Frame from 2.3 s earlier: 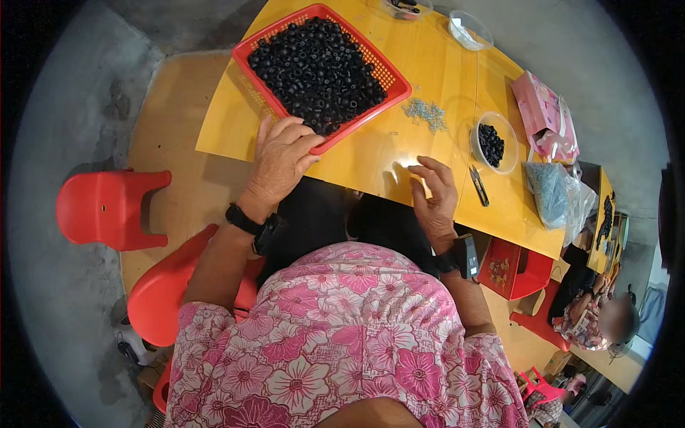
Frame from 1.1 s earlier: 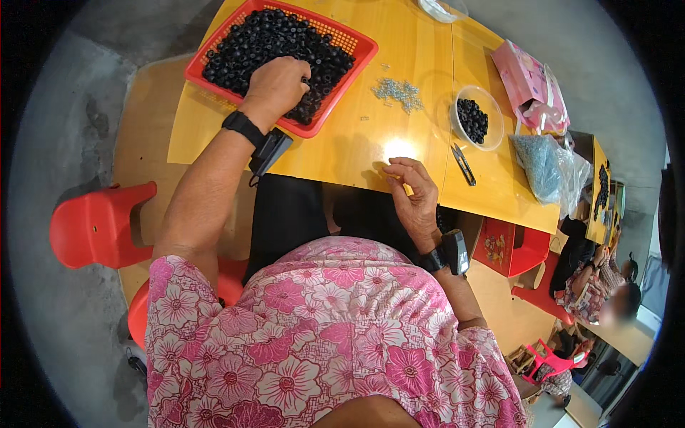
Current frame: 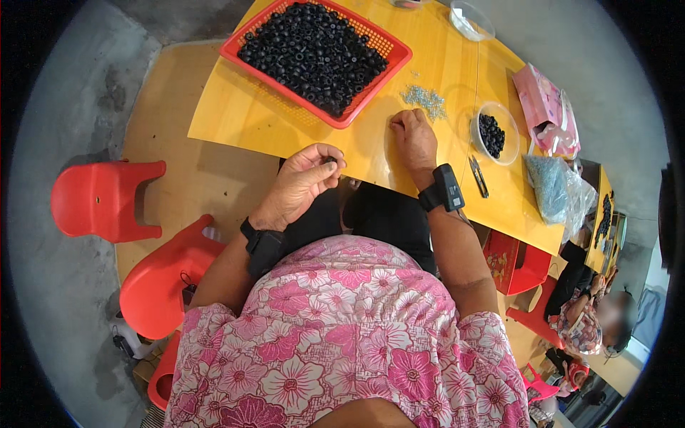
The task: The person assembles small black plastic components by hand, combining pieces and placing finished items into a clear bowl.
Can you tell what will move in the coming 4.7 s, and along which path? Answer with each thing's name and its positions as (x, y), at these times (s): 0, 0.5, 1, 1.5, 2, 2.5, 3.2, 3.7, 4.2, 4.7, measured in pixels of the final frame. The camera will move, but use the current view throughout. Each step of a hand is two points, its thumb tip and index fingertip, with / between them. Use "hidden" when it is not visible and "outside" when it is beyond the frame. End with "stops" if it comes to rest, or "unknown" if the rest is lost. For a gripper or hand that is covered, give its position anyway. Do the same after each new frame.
small black plastic socket piece: (329, 162) (326, 143) (339, 172) (341, 181) (346, 185) (350, 192) (349, 190) (350, 192) (353, 197) (337, 189)
tiny silver metal insert: hidden hidden hidden (372, 180) (358, 186) (357, 189) (354, 191) (351, 193) (356, 197) (339, 189)
left hand: (332, 167)/(338, 156) (333, 146)/(344, 138) (337, 174)/(351, 159) (332, 183)/(344, 169) (333, 190)/(347, 173) (341, 194)/(352, 180) (345, 196)/(353, 177) (343, 197)/(351, 173) (342, 196)/(351, 185) (332, 191)/(339, 190)
right hand: (396, 123)/(397, 123) (396, 127)/(396, 120) (399, 140)/(400, 137) (377, 186)/(374, 179) (369, 189)/(363, 185) (363, 192)/(362, 187) (355, 192)/(354, 189) (366, 192)/(358, 179) (353, 205)/(355, 190) (367, 137)/(366, 124)

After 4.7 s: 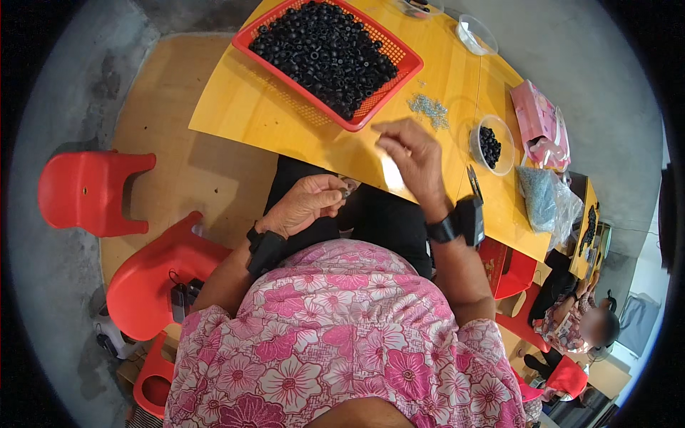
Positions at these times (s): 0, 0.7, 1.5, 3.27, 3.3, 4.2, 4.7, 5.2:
small black plastic socket piece: (344, 193) (337, 192) (338, 191) (363, 199) (364, 201) (367, 212) stops
tiny silver metal insert: (346, 193) (338, 193) (339, 191) (365, 200) (366, 202) hidden hidden hidden
left hand: (340, 194)/(345, 193) (329, 193)/(337, 193) (331, 192)/(337, 191) (352, 198)/(361, 196) (352, 200)/(362, 199) (365, 214)/(365, 209) (364, 216)/(366, 212) (367, 216)/(367, 214)
right hand: (380, 143)/(379, 130) (356, 100)/(358, 92) (351, 87)/(352, 79) (381, 218)/(382, 208) (382, 221)/(382, 210) (386, 222)/(381, 205) (381, 220)/(380, 208) (377, 222)/(380, 204)

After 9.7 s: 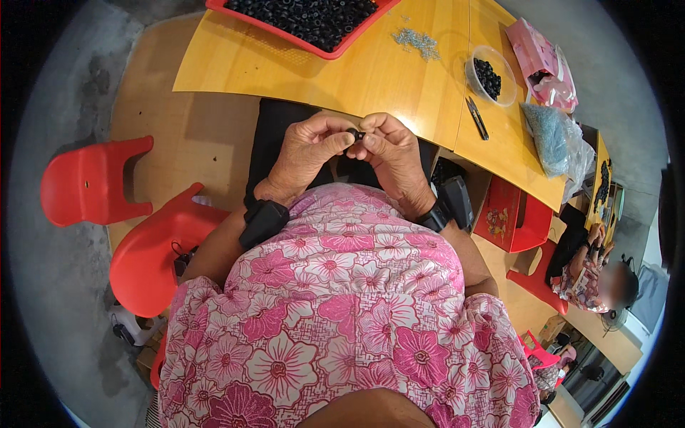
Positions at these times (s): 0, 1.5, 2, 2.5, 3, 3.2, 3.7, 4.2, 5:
left hand: (349, 138)/(354, 132) (346, 142)/(350, 131) (357, 140)/(365, 116) (363, 146)/(368, 121) (354, 129)/(369, 123) (349, 126)/(365, 122) (368, 151)/(377, 125) (373, 149)/(375, 123) (356, 138)/(362, 124)
right hand: (368, 136)/(361, 124) (365, 135)/(344, 134) (361, 139)/(349, 136) (357, 143)/(351, 138) (356, 147)/(356, 128) (353, 147)/(353, 128) (363, 146)/(359, 130) (364, 142)/(360, 127) (384, 125)/(356, 129)

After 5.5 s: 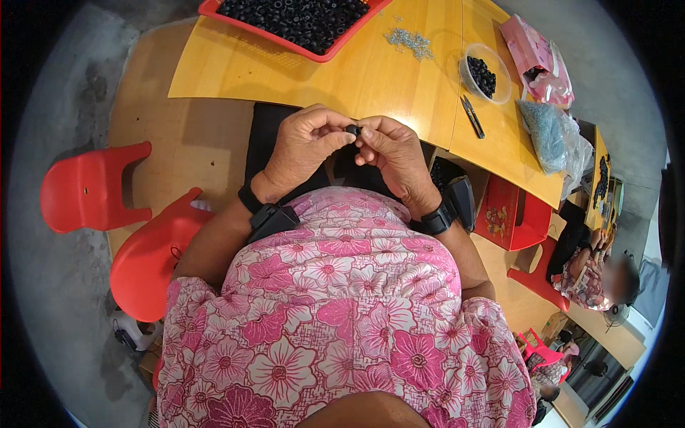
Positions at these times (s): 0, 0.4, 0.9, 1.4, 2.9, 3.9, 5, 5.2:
right hand: (367, 129)/(358, 129) (365, 131)/(360, 126) (366, 128)/(361, 127) (364, 131)/(362, 123) (368, 134)/(349, 134) (363, 137)/(350, 148) (360, 134)/(353, 127) (365, 130)/(352, 125)

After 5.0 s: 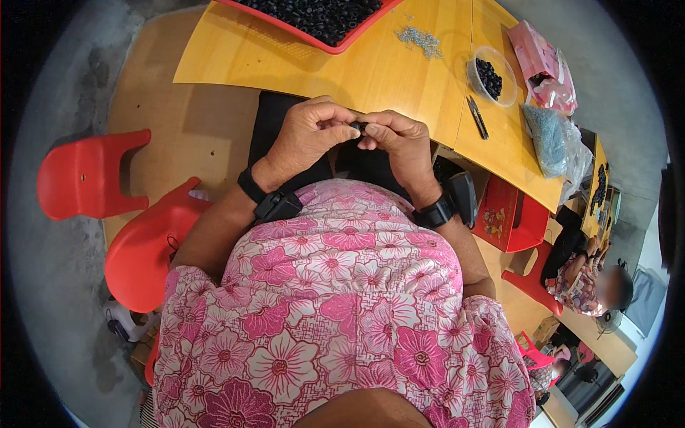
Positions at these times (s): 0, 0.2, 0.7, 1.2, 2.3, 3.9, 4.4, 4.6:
left hand: (351, 134)/(353, 123) (353, 134)/(353, 123) (355, 138)/(357, 128) (353, 138)/(355, 128) (366, 144)/(371, 123) (362, 146)/(367, 127) (365, 136)/(374, 122) (372, 136)/(382, 117)
right hand: (369, 128)/(362, 120) (375, 124)/(362, 118) (376, 128)/(358, 135) (373, 127)/(355, 132) (359, 140)/(351, 136) (367, 135)/(354, 140) (362, 134)/(351, 134) (368, 132)/(357, 132)

